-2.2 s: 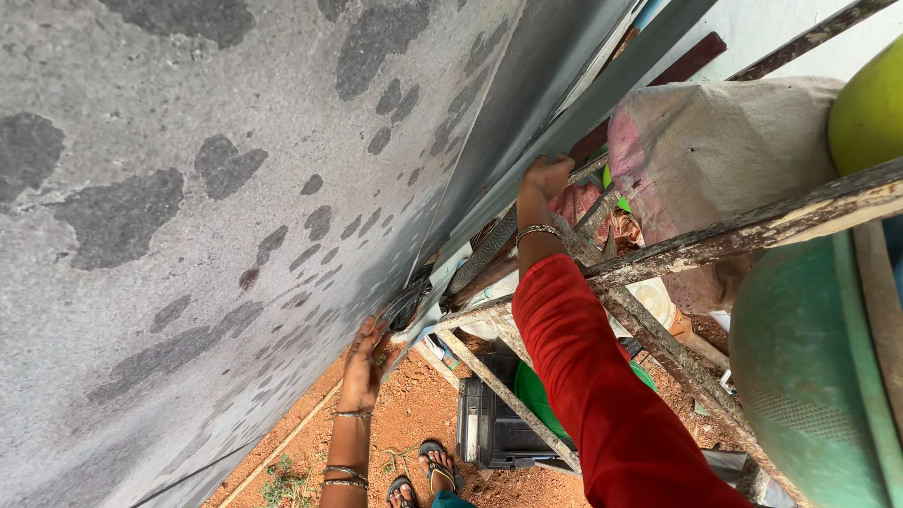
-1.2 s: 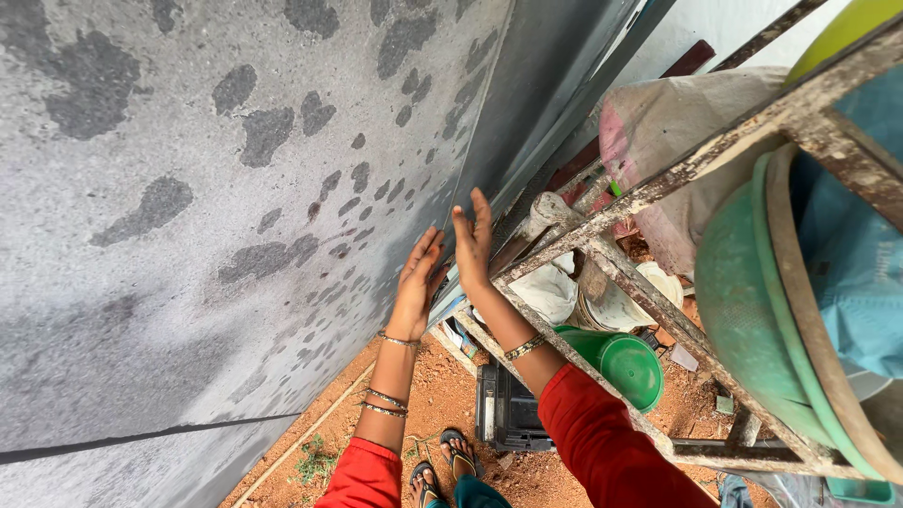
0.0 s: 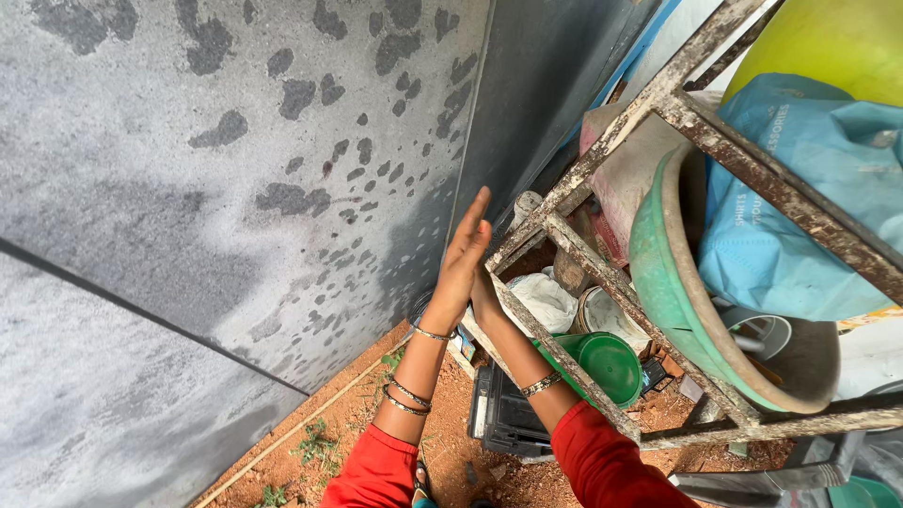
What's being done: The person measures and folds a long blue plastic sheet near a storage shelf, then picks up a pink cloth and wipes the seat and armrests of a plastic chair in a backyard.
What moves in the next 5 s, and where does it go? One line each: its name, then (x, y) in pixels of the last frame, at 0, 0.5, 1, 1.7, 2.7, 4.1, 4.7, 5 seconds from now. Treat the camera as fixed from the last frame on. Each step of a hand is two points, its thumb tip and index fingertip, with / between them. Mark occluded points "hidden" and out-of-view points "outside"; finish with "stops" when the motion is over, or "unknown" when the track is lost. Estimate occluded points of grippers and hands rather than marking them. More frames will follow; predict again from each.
left hand: (472, 225)/(480, 195) (542, 298)/(525, 265) (485, 346)/(449, 319) outside unknown
right hand: (471, 252)/(471, 237) (506, 293)/(483, 280) (490, 291)/(440, 282) outside unknown

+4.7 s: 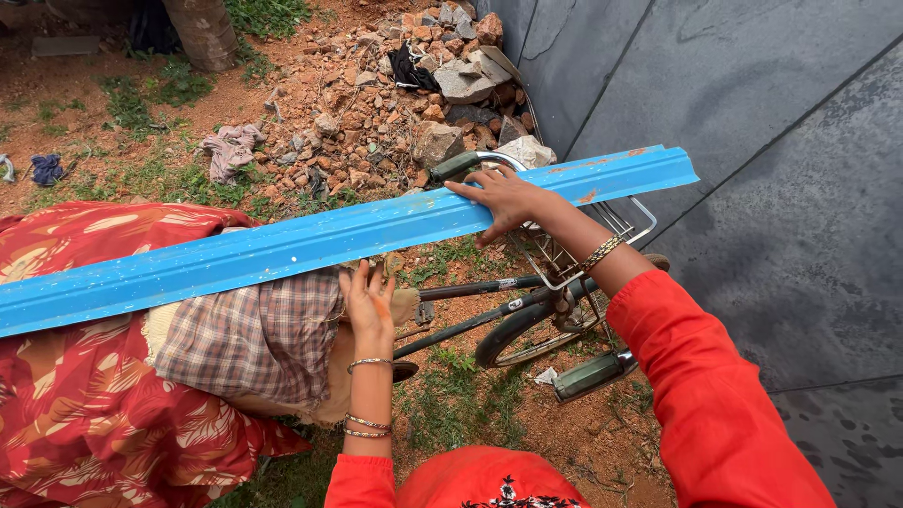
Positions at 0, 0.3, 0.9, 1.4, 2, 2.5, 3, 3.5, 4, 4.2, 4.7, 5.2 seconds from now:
long blue ribbed sheet: (317, 243) (322, 241) (375, 213) (483, 173) (643, 138) (769, 181) (855, 218) (890, 251) outside outside outside outside
left hand: (366, 268)/(343, 268) (344, 257)/(339, 251) (362, 239)/(364, 231) (491, 190)/(498, 197) (685, 205)/(683, 216) (815, 243)/(802, 260) (895, 310)/(880, 321) outside outside outside outside outside
right hand: (483, 253)/(446, 183) (485, 248)/(449, 182) (524, 236)/(497, 152) (647, 266)/(662, 181) (769, 333)/(817, 265) (866, 369)/outside outside outside outside outside outside outside

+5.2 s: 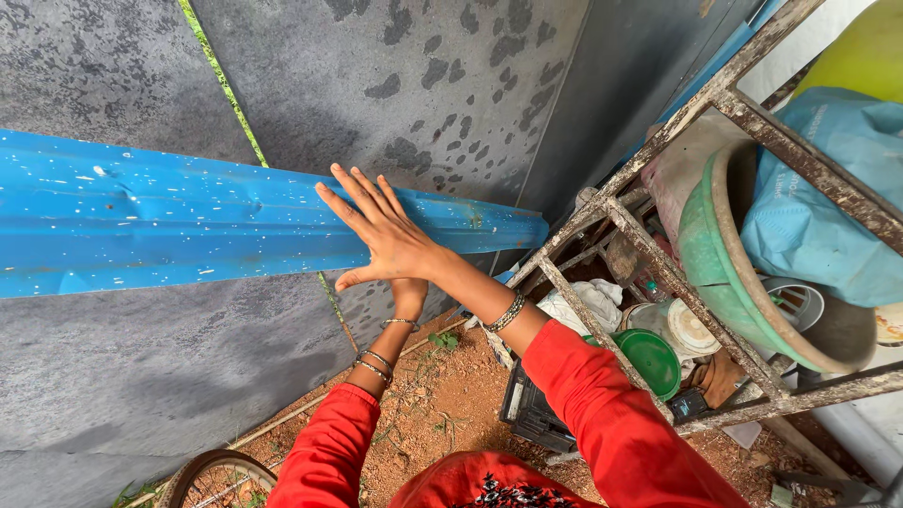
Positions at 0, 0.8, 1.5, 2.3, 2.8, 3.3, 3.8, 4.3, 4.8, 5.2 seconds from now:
long blue ribbed sheet: (233, 219) (222, 165) (294, 172) (381, 70) (497, 8) (594, 75) (629, 78) (651, 91) (664, 96) (674, 91)
left hand: (424, 251)/(408, 239) (364, 261)/(346, 236) (287, 201)/(273, 195) (431, 122)/(425, 129) (518, 105)/(516, 112) (575, 113)/(570, 107) (595, 125)/(592, 115) (608, 129)/(608, 124) (614, 140)/(624, 116) (625, 142)/(614, 97)
right hand: (337, 293)/(322, 187) (344, 242)/(331, 148) (388, 235)/(387, 163) (454, 187)/(488, 125) (499, 177)/(555, 122) (591, 151)/(640, 109) (630, 138)/(657, 98) (624, 145)/(643, 111) (630, 153)/(647, 122) (636, 151)/(659, 119)

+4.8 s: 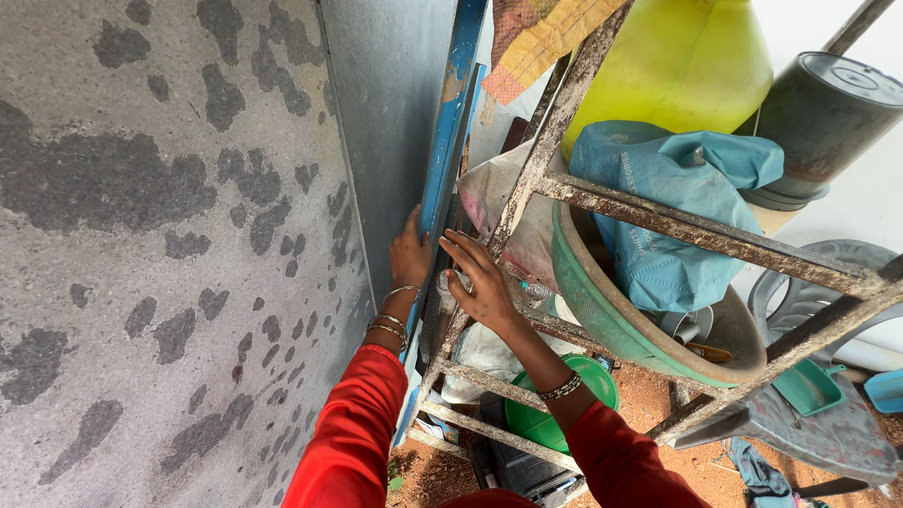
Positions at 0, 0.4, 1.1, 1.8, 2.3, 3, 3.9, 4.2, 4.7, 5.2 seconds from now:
long blue ribbed sheet: (440, 169) (446, 171) (425, 216) (425, 216) (425, 216) (425, 216) hidden hidden hidden hidden
left hand: (425, 234)/(418, 207) (436, 243)/(395, 207) (494, 302)/(461, 240) (476, 428)/(476, 359) (627, 484)/(634, 418) outside outside outside outside outside
right hand: (450, 273)/(444, 238) (454, 269)/(454, 232) (483, 280)/(459, 251) (499, 404)/(474, 343) outside/(643, 428) outside outside outside outside outside

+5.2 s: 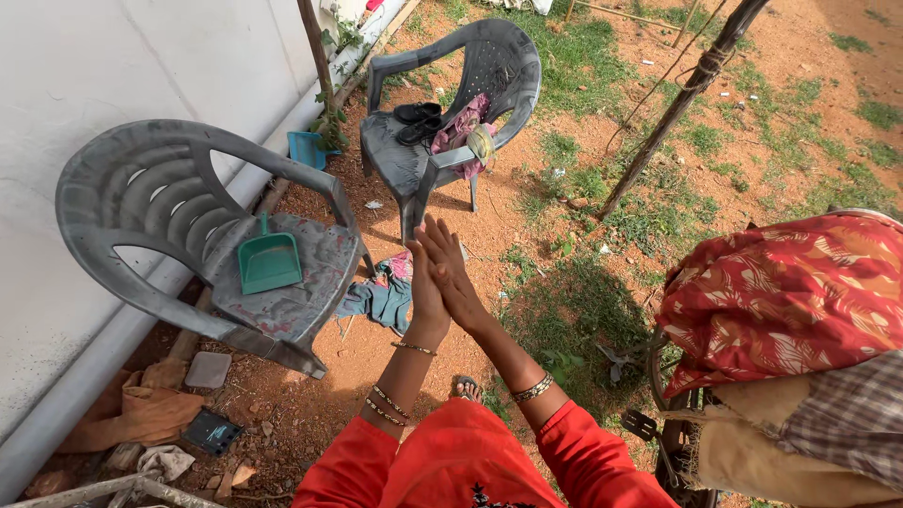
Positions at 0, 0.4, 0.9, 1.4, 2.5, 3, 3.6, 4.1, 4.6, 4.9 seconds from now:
pair of black shoes: (418, 123) (418, 123) (418, 123) (418, 123) (418, 123) (418, 123) (477, 161) (477, 167) (460, 181) (450, 166)
left hand: (417, 248)/(425, 224) (444, 194)/(439, 181) (460, 170)/(450, 161) (452, 146)/(447, 140) (479, 157)/(467, 151) (495, 159)/(476, 152) (500, 170)/(486, 156) (492, 172)/(479, 160) (462, 183)/(441, 172) (433, 196)/(408, 186)
right hand: (438, 268)/(418, 231) (462, 235)/(470, 214) (496, 178)/(507, 156) (486, 149)/(495, 129) (500, 155)/(506, 138) (502, 170)/(503, 155) (497, 178)/(499, 172) (493, 193)/(497, 184) (470, 182)/(477, 175) (464, 153)/(470, 159)

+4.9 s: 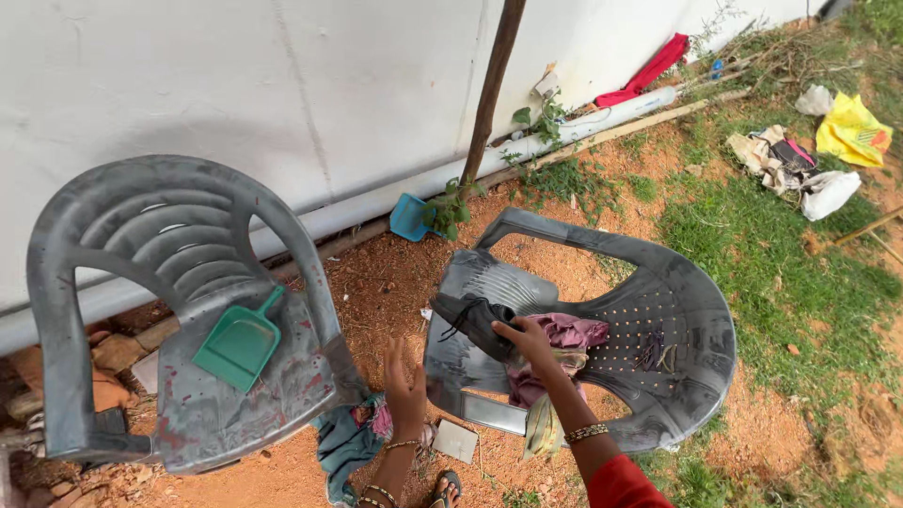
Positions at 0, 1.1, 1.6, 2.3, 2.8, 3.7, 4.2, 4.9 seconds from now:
pair of black shoes: (476, 323) outside outside hidden hidden hidden hidden hidden
left hand: (421, 364)/(402, 336) outside outside outside unknown
right hand: (495, 326)/(503, 329) (24, 481)/(89, 441) outside unknown

